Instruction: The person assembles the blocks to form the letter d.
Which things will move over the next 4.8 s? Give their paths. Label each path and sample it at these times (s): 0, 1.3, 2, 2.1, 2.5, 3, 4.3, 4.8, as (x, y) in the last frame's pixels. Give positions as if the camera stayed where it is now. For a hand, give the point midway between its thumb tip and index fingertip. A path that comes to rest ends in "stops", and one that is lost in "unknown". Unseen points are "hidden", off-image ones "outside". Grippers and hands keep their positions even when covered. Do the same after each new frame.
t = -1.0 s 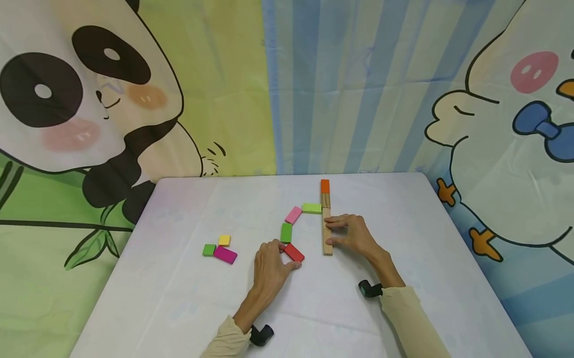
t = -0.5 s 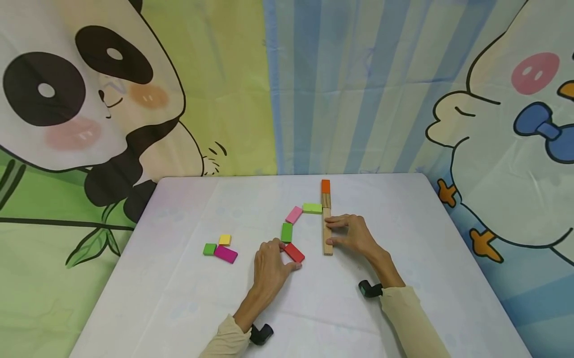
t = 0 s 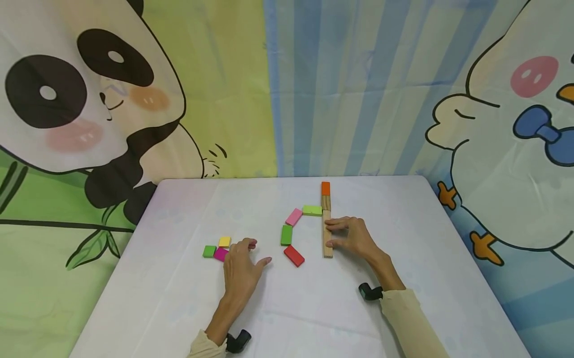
magenta rectangular block: (222, 255) (225, 255) (228, 258) (229, 258) (243, 264) (273, 279) (305, 290) (311, 292)
left hand: (263, 253) (220, 260) (223, 261) (224, 262) (240, 268) (270, 283) (294, 290) (302, 292)

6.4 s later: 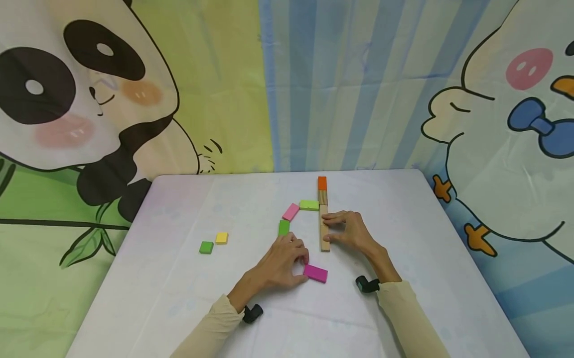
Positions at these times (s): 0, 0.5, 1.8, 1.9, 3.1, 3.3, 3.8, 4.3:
magenta rectangular block: (316, 273) (315, 266) (312, 259) stops
left hand: (304, 272) (305, 265) (303, 260) (303, 260) (300, 260) (300, 259) (300, 259) (296, 253)

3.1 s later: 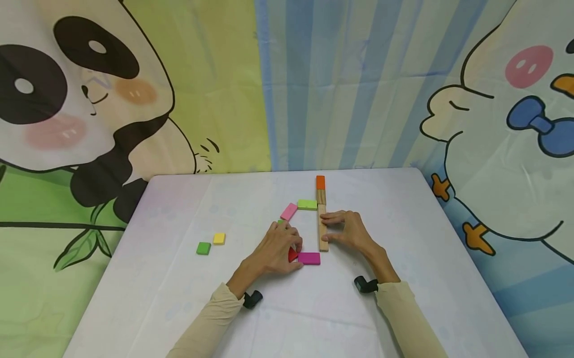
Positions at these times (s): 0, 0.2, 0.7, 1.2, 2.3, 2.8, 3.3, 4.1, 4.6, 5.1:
small green square block: (204, 248) (204, 248) (204, 248) (204, 248) (204, 248) (204, 249) (212, 265) (281, 268) (310, 263) (324, 259)
left hand: (299, 260) (298, 259) (299, 259) (295, 253) (197, 247) (195, 252) (204, 271) (274, 271) (304, 265) (318, 261)

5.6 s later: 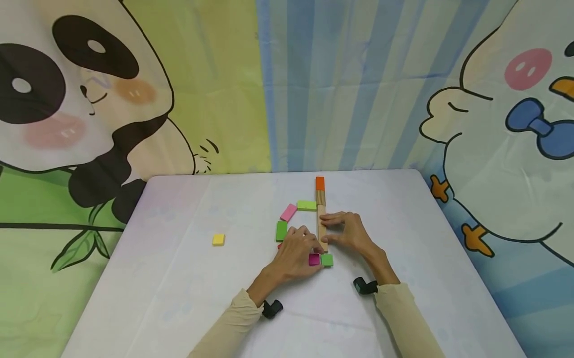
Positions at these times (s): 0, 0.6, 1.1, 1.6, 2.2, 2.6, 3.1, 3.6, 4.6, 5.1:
magenta rectangular block: (313, 260) (313, 260) (310, 259) (307, 258) (304, 257) (303, 257) (298, 257) stops
small green square block: (326, 260) (324, 259) (322, 259) (320, 259) (316, 257) stops
left hand: (320, 258) (317, 258) (314, 258) (312, 258) (308, 257) (308, 257) (303, 251) (246, 230) (211, 239) (209, 240)

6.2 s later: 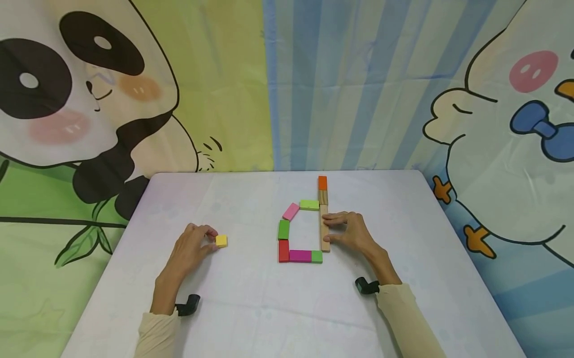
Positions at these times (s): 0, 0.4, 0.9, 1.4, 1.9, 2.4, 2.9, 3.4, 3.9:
small yellow square block: (222, 241) (223, 241) (249, 235) (297, 246) (319, 257) (327, 260) stops
left hand: (213, 243) (215, 244) (242, 240) (290, 250) (313, 260) (322, 261) stops

